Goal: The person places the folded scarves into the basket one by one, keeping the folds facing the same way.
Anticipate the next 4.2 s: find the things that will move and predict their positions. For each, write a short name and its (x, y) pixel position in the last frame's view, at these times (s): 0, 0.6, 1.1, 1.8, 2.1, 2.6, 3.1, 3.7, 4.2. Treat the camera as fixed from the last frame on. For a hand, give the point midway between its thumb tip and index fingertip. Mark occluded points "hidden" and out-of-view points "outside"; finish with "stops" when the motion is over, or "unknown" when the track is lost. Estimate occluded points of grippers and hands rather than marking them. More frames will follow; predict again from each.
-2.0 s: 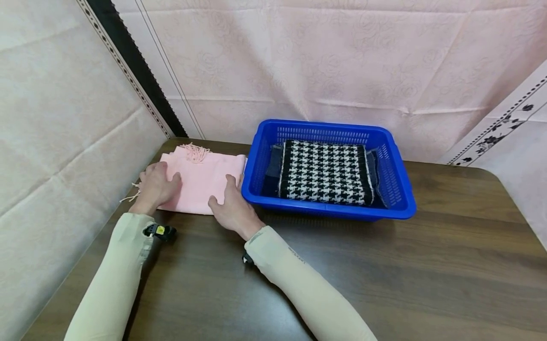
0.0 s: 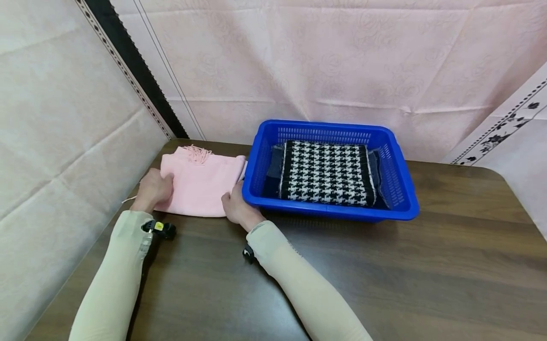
folded pink fringed scarf: (200, 184) (199, 183) (196, 183) (191, 181) (187, 180) (183, 178) (180, 176) stops
left hand: (166, 179) (157, 170) (156, 168) (154, 167) (152, 167) (147, 164) (147, 162) (144, 157) (144, 156)
right hand: (232, 188) (229, 186) (221, 185) (216, 183) (214, 183) (210, 183) (208, 181) stops

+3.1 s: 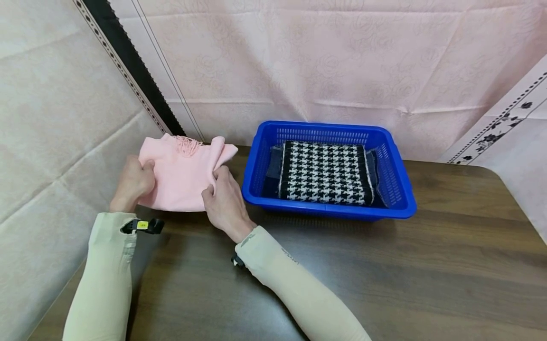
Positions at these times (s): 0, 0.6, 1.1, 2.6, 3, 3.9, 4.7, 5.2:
folded pink fringed scarf: (180, 176) (181, 173) (181, 173) (192, 165) (198, 164) (212, 159) (226, 158) (233, 156)
left hand: (147, 163) (144, 159) (144, 158) (153, 149) (158, 147) (169, 141) (185, 139) (191, 137)
right hand: (208, 181) (207, 179) (208, 178) (225, 171) (233, 169) (247, 167) (261, 168) (270, 165)

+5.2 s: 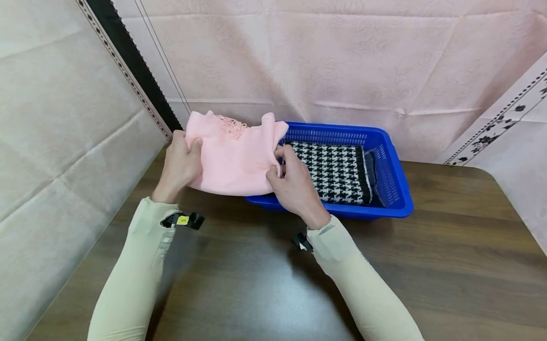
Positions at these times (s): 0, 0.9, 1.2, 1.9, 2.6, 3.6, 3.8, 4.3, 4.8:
folded pink fringed scarf: (234, 155) (250, 152) (257, 152) (272, 152) (287, 153) (308, 156) (313, 156) (324, 158) (328, 159)
left hand: (192, 136) (209, 133) (216, 132) (231, 132) (247, 131) (267, 132) (271, 132) (282, 134) (286, 135)
right hand: (271, 165) (288, 162) (294, 162) (309, 163) (324, 162) (346, 161) (351, 160) (362, 160) (365, 162)

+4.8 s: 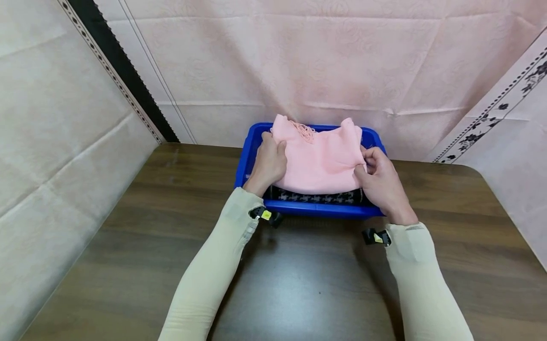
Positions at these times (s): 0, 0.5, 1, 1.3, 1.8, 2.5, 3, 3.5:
left hand: (277, 136) (274, 139) (270, 144) (269, 149) (268, 158) (267, 169) (287, 160) (289, 166)
right hand: (355, 162) (354, 164) (358, 171) (360, 175) (361, 177) (359, 177) (343, 172) (341, 173)

